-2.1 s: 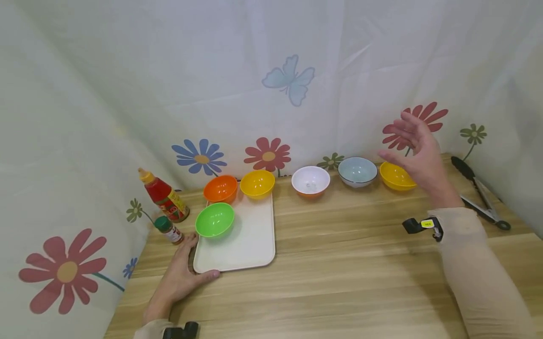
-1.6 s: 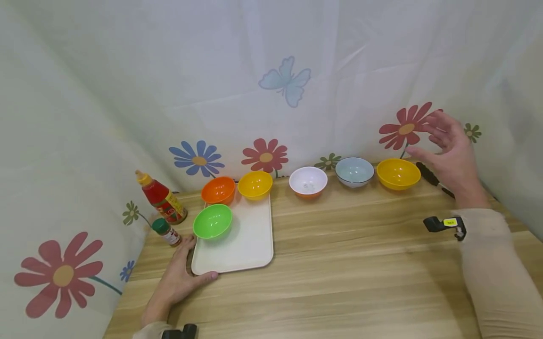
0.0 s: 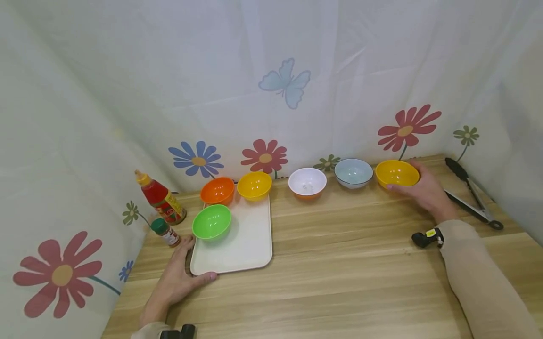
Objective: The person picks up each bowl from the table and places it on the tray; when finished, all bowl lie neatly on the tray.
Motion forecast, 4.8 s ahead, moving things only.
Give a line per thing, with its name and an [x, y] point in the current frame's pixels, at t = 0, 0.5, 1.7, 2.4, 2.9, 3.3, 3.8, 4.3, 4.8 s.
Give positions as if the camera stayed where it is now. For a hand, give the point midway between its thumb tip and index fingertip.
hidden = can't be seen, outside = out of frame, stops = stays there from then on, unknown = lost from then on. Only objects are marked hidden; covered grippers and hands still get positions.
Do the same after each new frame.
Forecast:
yellow plastic bowl: [396, 175] [397, 175] [361, 154] [316, 163] [280, 175] [263, 192] [258, 206] [254, 214] [254, 215]
right hand: [391, 172] [391, 174] [355, 154] [312, 164] [277, 175] [261, 191] [256, 204] [253, 212] [253, 211]

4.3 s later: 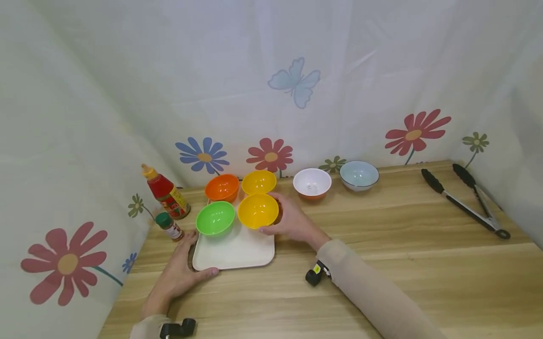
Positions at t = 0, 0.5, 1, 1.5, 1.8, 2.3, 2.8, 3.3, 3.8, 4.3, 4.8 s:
right hand: [257, 210] [257, 209] [261, 204] [273, 185] [292, 171] [318, 157] [358, 146] [385, 140] [371, 157] [365, 166] [357, 173]

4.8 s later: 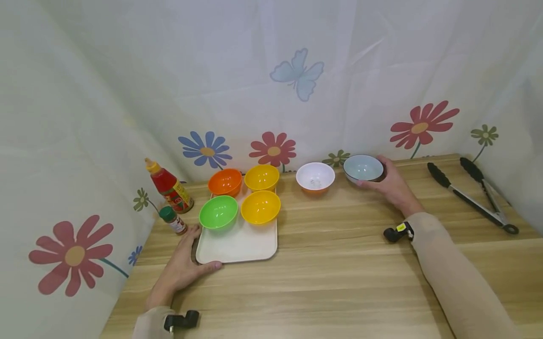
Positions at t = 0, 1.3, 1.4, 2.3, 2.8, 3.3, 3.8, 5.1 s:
light blue bowl: [363, 169] [365, 171] [364, 170] [362, 155] [343, 157] [317, 165] [290, 176] [216, 218]
right hand: [361, 168] [359, 169] [359, 169] [357, 155] [339, 158] [313, 166] [287, 175] [218, 215]

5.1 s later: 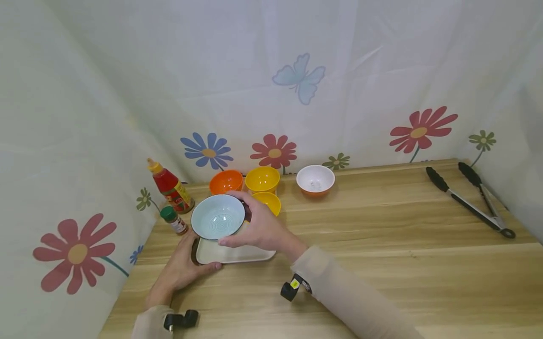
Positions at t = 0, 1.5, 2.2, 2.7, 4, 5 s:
light blue bowl: [218, 218] [215, 242] stops
right hand: [219, 216] [215, 238] [215, 238] [216, 231] [306, 139] [324, 150]

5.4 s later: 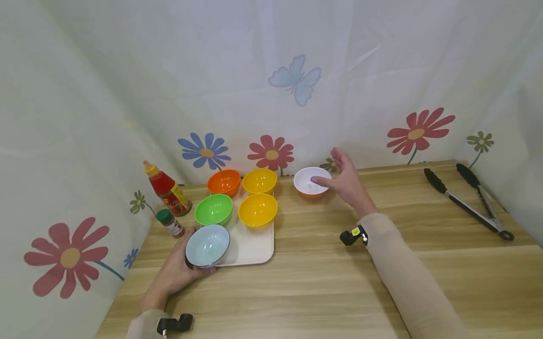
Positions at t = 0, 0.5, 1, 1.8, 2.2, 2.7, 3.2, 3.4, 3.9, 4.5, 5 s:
white and orange bowl: [312, 183] [312, 183] [313, 182] [314, 180] [309, 174] [304, 169] [296, 169] [286, 180] [265, 221] [254, 243] [251, 242]
right hand: [317, 163] [310, 177] [310, 181] [311, 181] [307, 175] [303, 171] [295, 171] [285, 183] [265, 220] [253, 242] [250, 240]

